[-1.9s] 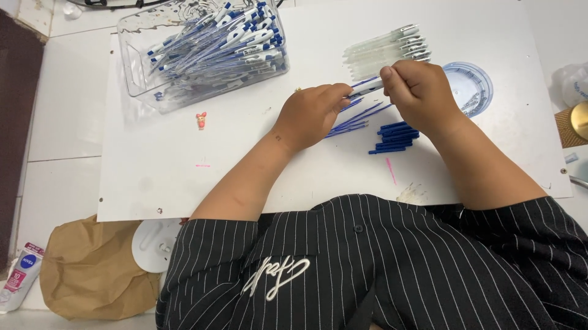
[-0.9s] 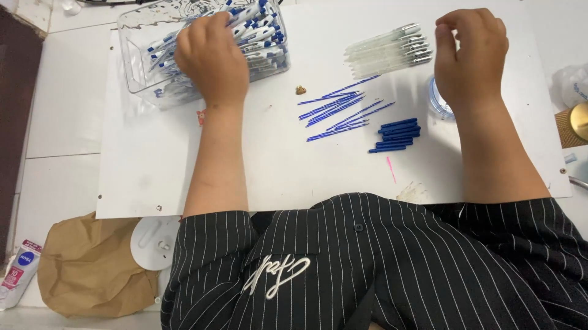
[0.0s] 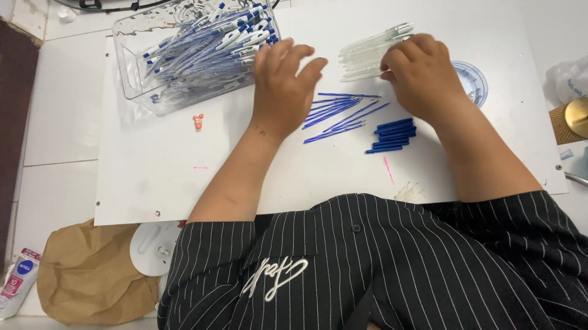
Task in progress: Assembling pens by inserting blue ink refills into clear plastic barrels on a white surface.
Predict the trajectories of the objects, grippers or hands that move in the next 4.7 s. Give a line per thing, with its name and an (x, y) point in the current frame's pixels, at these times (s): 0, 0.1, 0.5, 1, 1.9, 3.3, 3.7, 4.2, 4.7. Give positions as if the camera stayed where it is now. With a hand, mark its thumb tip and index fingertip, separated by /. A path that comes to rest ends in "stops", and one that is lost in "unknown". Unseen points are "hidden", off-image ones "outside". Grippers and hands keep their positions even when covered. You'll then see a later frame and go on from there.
clear pen barrel with white clip: (372, 77) (358, 81) (339, 82) (337, 91) (345, 89) (324, 66) (334, 74) (347, 91) (330, 77)
thin blue ink refill: hidden hidden hidden hidden hidden (376, 33) (425, 24) (426, 41) (387, 44)
left hand: (318, 71)/(323, 61) (339, 88)/(343, 64) (333, 91)/(338, 70) (332, 97)/(328, 95) (342, 96)/(342, 85) (328, 75)/(318, 63) (336, 84)/(328, 72) (348, 102)/(341, 87) (330, 83)/(323, 74)
right hand: (384, 72)/(387, 65) (368, 79)/(373, 76) (407, 61)/(413, 56) (438, 108)/(455, 98) (389, 70)/(394, 67) (402, 52)/(394, 45) (411, 53)/(414, 43) (393, 67)/(398, 53) (402, 128)/(398, 127)

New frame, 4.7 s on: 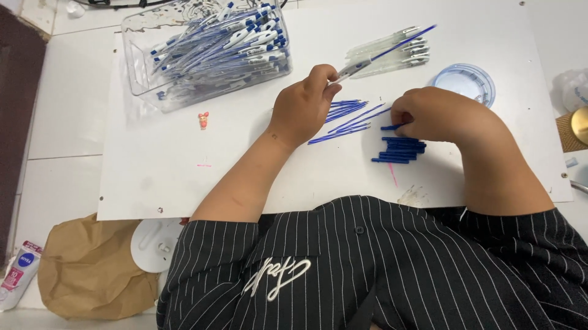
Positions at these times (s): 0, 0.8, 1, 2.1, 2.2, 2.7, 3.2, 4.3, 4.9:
clear pen barrel with white clip: (337, 78) (346, 82) (353, 89) (350, 95) (351, 95) (352, 87) (351, 80) hidden hidden
clear pen barrel with white clip: hidden hidden hidden hidden hidden hidden hidden (372, 87) (337, 79)
blue pen plunger: (397, 126) (396, 69) (391, 74) hidden hidden (389, 76) (388, 71) hidden hidden
left hand: (337, 85)/(330, 76) (343, 91)/(345, 79) (348, 96)/(352, 85) (343, 103)/(348, 93) (342, 104)/(347, 94) (343, 97)/(346, 85) (339, 86)/(343, 79) (315, 72)/(328, 69) (327, 85)/(335, 72)
right hand: (406, 132)/(402, 130) (400, 70)/(397, 66) (396, 76)/(392, 72) (383, 95)/(367, 78) (382, 93)/(369, 72) (394, 77)/(395, 74) (395, 66)/(392, 75) (394, 87)/(396, 75) (437, 60)/(440, 58)

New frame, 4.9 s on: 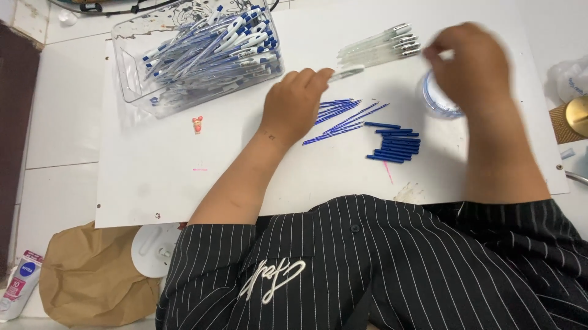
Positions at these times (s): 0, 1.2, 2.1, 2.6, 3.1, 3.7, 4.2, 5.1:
thin blue ink refill: hidden hidden hidden hidden (343, 109) (440, 37) (385, 64) hidden
blue pen plunger: (382, 125) (382, 125) (382, 125) (382, 125) (382, 125) (382, 125) (382, 125) (382, 78)
left hand: (321, 83)/(328, 70) (329, 91)/(340, 77) (328, 95)/(341, 77) (323, 82)/(335, 70) (323, 81)/(333, 73) (330, 87)/(335, 75) (333, 90)/(338, 79) (327, 86)/(329, 72)
right hand: (432, 53)/(434, 51) (387, 78)/(388, 73) (371, 74)/(375, 93) (356, 114)/(346, 107) (355, 104)/(354, 101) (416, 51)/(432, 37) (372, 88)/(367, 68) (390, 78)/(388, 73)

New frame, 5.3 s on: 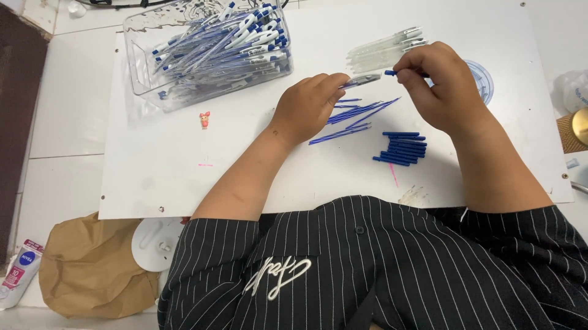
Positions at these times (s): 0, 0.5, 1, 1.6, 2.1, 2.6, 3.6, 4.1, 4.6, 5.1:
clear pen barrel with white clip: (345, 85) (352, 93) (344, 82) (350, 85) (351, 87) (314, 50) hidden hidden hidden hidden
clear pen barrel with white clip: hidden hidden hidden hidden hidden hidden (382, 76) (357, 90) (330, 85) (332, 84)
left hand: (341, 91)/(346, 78) (346, 99)/(354, 87) (339, 88)/(344, 75) (340, 94)/(347, 80) (342, 95)/(348, 82) (302, 56)/(313, 45) (307, 63)/(310, 48) (336, 99)/(353, 81) (322, 87)/(322, 88) (327, 87)/(325, 85)
right hand: (402, 73)/(401, 70) (387, 86)/(388, 82) (397, 69)/(400, 72) (393, 77)/(390, 82) (389, 77)/(390, 81) (425, 51)/(424, 28) (405, 78)/(405, 69) (380, 86)/(376, 80) (486, 77)/(485, 66) (482, 81)/(480, 75)

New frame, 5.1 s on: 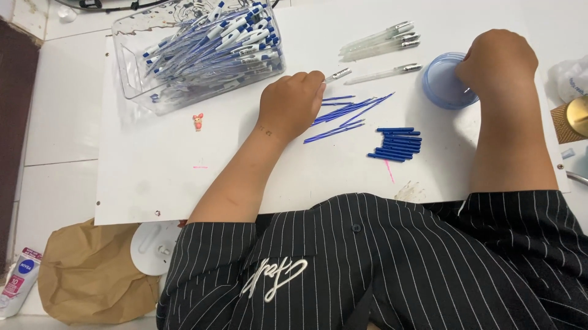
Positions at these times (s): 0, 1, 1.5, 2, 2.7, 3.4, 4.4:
clear pen barrel with white clip: (323, 81) (343, 83) (325, 61) (317, 61) (348, 84) (347, 90) (334, 83)
thin blue ink refill: hidden hidden (347, 108) (341, 107) (375, 81) (421, 46) hidden
small metal spring: (467, 90) (380, 73) hidden hidden hidden hidden hidden
left hand: (319, 84)/(316, 82) (336, 90)/(341, 75) (318, 73)/(316, 62) (315, 71)/(308, 61) (346, 95)/(344, 86) (348, 97)/(344, 90) (338, 87)/(333, 80)
right hand: (476, 72)/(474, 65) (384, 73)/(387, 68) (369, 111)/(364, 94) (373, 99)/(372, 97) (351, 117)/(351, 116) (382, 75)/(364, 60) (383, 83)/(385, 76)

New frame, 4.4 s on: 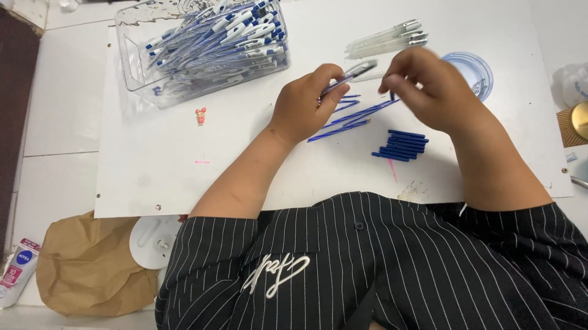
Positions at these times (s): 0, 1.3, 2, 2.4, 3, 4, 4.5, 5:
clear pen barrel with white clip: (342, 81) (349, 84) (354, 96) (350, 93) (345, 87) hidden hidden hidden
clear pen barrel with white clip: (375, 76) (375, 76) (375, 76) (375, 76) (375, 76) (375, 76) (384, 72) (332, 67)
blue pen plunger: (392, 93) (389, 71) (390, 81) (390, 86) hidden hidden hidden hidden
left hand: (345, 85)/(341, 78) (350, 93)/(348, 84) (353, 104)/(358, 91) (350, 102)/(348, 93) (345, 95)/(336, 95) (215, 37)/(225, 26) (315, 60)/(317, 45) (321, 73)/(317, 72)
right hand: (391, 82)/(393, 75) (396, 68)/(396, 62) (387, 66)/(380, 60) (399, 60)/(385, 50) (381, 78)/(384, 76) (451, 25)/(451, 25) (383, 74)/(382, 68) (463, 62)/(480, 46)

